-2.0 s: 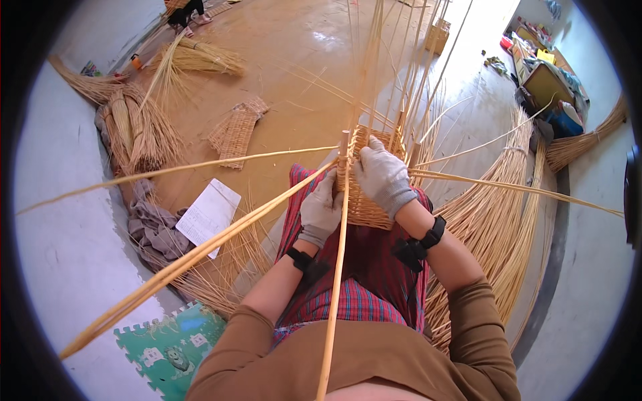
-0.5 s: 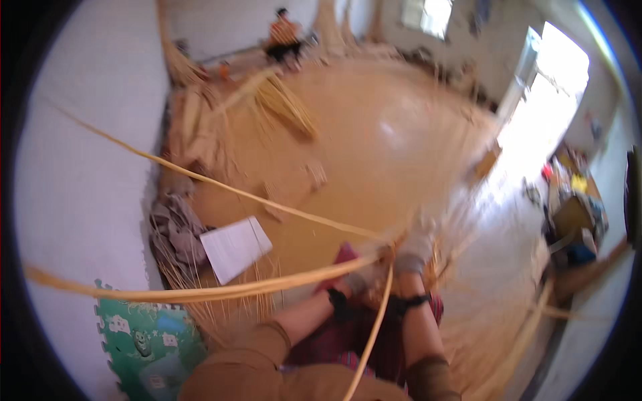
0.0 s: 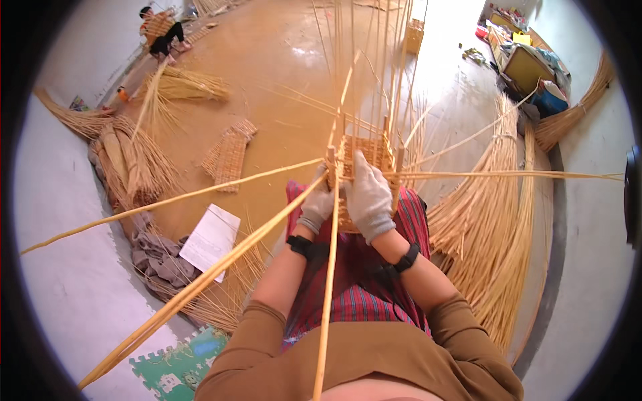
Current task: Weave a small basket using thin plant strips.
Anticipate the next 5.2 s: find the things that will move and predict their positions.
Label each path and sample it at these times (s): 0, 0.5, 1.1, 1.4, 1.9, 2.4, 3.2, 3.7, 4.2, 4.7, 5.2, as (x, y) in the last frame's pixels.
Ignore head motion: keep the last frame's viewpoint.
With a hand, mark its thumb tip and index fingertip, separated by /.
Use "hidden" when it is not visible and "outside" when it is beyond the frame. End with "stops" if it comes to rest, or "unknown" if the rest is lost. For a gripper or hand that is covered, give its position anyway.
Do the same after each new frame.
long thin plant strip: (206, 284) (206, 284) (214, 286) (253, 316) (265, 323) (401, 320) (448, 207) (467, 199) (362, 119) (387, 115) (489, 163)
long thin plant strip: (329, 286) (329, 286) (329, 286) (329, 286) (320, 295) (329, 283) stops
long thin plant strip: (201, 280) (201, 280) (212, 281) (237, 302) (278, 245) stops
left hand: (346, 182)/(335, 164) (347, 185)/(336, 162) (318, 191)/(313, 189) (318, 222)/(318, 216) (346, 234)/(350, 205) (335, 225)/(331, 209) (349, 197)/(347, 179) (360, 192)/(342, 172) (359, 179)/(341, 165) (360, 182)/(337, 168) (358, 201)/(345, 184)
right hand: (345, 182)/(361, 152) (358, 179)/(361, 164) (340, 248)/(334, 230) (301, 300)/(276, 270) (295, 312)/(295, 292) (341, 272)/(353, 256) (411, 200)/(421, 195) (406, 187)/(415, 184) (366, 136)/(368, 110) (376, 135)/(375, 132) (418, 177)/(416, 172)

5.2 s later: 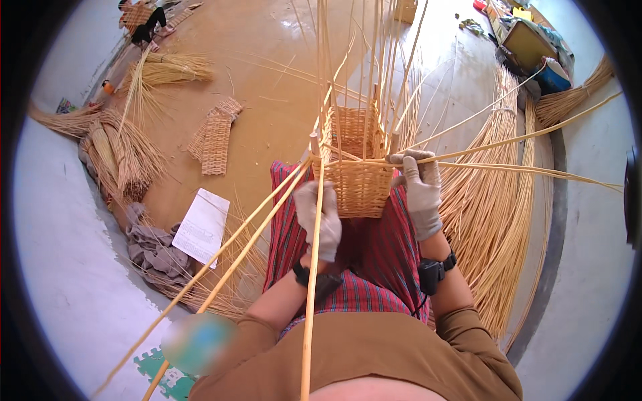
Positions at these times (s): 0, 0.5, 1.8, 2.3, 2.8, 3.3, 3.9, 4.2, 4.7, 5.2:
small woven basket: (356, 165) (356, 165) (340, 170) (338, 172) (349, 170) (359, 165) (356, 165) stops
long thin plant strip: (492, 145) (372, 64) (433, 146) (467, 146) hidden hidden hidden hidden hidden hidden
long thin plant strip: (313, 281) (313, 281) (313, 281) (313, 281) (313, 281) (313, 281) (313, 281) (242, 276) (406, 103) (464, 147)
left hand: (344, 185)/(328, 167) (372, 151)/(369, 164) (374, 172)/(371, 132) (377, 170)/(372, 128) (363, 166)/(358, 143) (336, 127)/(336, 121) (346, 206)/(350, 194) (319, 175)/(306, 156) (325, 166)/(319, 153) (339, 160)/(339, 151)
right hand: (411, 157)/(409, 152) (382, 102)/(388, 96) (430, 150)/(436, 145) (435, 150)/(447, 148) (334, 188)/(322, 181) (360, 157)/(382, 150) (374, 142)/(395, 127) (256, 287)/(246, 261) (386, 129)/(384, 117) (419, 149)/(421, 144)

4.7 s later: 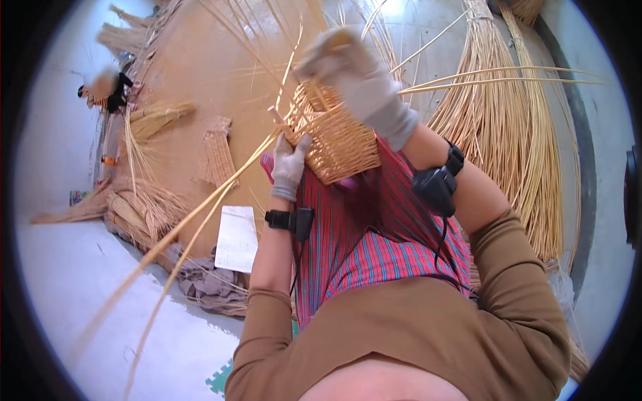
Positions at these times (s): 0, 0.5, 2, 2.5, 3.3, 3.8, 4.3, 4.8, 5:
small woven basket: (333, 132) (334, 130) (340, 123) (347, 124) (341, 121) (337, 126) stops
long thin plant strip: (321, 45) (431, 62) (451, 61) hidden hidden hidden hidden hidden hidden
long thin plant strip: (166, 241) (166, 241) (183, 293) (352, 240) (243, 73) (283, 109) (309, 126) (435, 47) (298, 27)
left hand: (308, 139)/(300, 130) (316, 129)/(314, 120) (294, 150)/(284, 143) (308, 149)/(295, 124) (325, 138)/(314, 129) (321, 130)/(311, 126) (315, 112)/(306, 128) (344, 103)/(344, 106) (347, 103)/(348, 114)
right hand: (320, 78)/(310, 69) (385, 83)/(385, 78) (260, 180)/(252, 169) (354, 211)/(348, 206) (345, 79)/(332, 65) (364, 88)/(357, 72) (372, 101)/(365, 98) (414, 73)/(423, 61) (326, 33)/(325, 23)

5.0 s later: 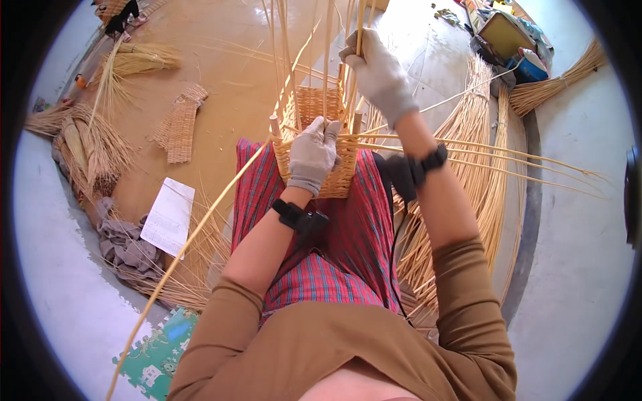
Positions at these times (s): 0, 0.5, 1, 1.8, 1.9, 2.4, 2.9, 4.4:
long thin plant strip: (359, 45) (442, 103) hidden hidden hidden hidden hidden hidden
left hand: (338, 127)/(334, 137) (335, 143)/(315, 99) (343, 163)/(346, 116) (295, 107)/(293, 100) (325, 111)/(305, 86) (357, 155)/(348, 114) (357, 159)/(351, 118) (227, 133)/(220, 119)
right hand: (355, 57)/(360, 48) (431, 107)/(431, 103) (363, 139)/(370, 115) (338, 138)/(358, 107) (324, 139)/(332, 115) (365, 81)/(369, 82) (457, 122)/(439, 116) (354, 115)/(372, 103)

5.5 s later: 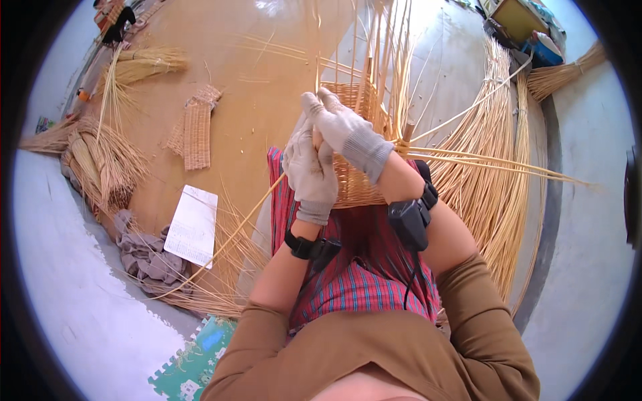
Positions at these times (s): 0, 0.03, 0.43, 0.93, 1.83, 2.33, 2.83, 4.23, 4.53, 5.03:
small woven basket: (359, 150) (360, 150) (353, 159) (350, 152) (347, 160) (358, 155) stops
long thin plant strip: (236, 233) (236, 233) (236, 233) (236, 233) (236, 233) (236, 233) (236, 233) (283, 291) (270, 301) (414, 146)
long thin plant strip: (319, 60) (320, 59) (300, 26) (283, 29) (473, 133) (464, 147) (391, 32) hidden hidden hidden
left hand: (327, 142)/(314, 128) (327, 142)/(314, 128) (322, 139)/(296, 115) (334, 155)/(310, 131) (305, 149)/(295, 119) (355, 136)/(350, 145) (349, 131)/(339, 145) (337, 161)/(303, 117) (318, 161)/(326, 124) (279, 107)/(320, 115)
right hand: (294, 109)/(324, 90) (292, 108)/(320, 87) (289, 23)/(304, 2) (286, 42)/(287, 5) (421, 140)/(400, 132) (421, 137)/(424, 132) (400, 38)/(398, 28) (295, 277)/(294, 252) (288, 283)/(300, 260) (418, 130)/(387, 134)

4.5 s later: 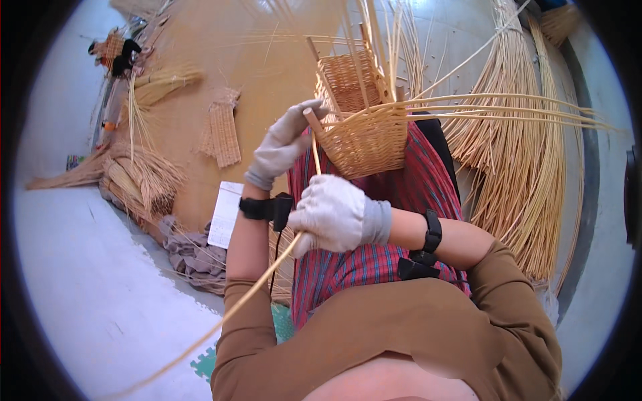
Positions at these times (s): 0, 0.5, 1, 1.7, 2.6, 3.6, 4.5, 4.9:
small woven basket: (361, 118) (352, 117) (354, 117) (355, 118) (353, 118) (356, 103) (363, 71) (355, 70)
long thin plant strip: (276, 266) (403, 98) (361, 46) (480, 63) (497, 82) (459, 0) stops
left hand: (318, 132)/(318, 97) (266, 92)/(305, 90) (335, 106)/(337, 104) (341, 104)/(336, 99) (310, 101)/(296, 90) (307, 59)/(309, 52) (351, 43)/(346, 25) (340, 51)/(332, 30)
right hand: (299, 250)/(310, 228) (404, 81)/(374, 93) (348, 78)/(351, 71) (413, 88)/(407, 81) (460, 82)/(461, 77) (374, 54)/(367, 34) (354, 35)/(368, 19) (354, 35)/(362, 15)

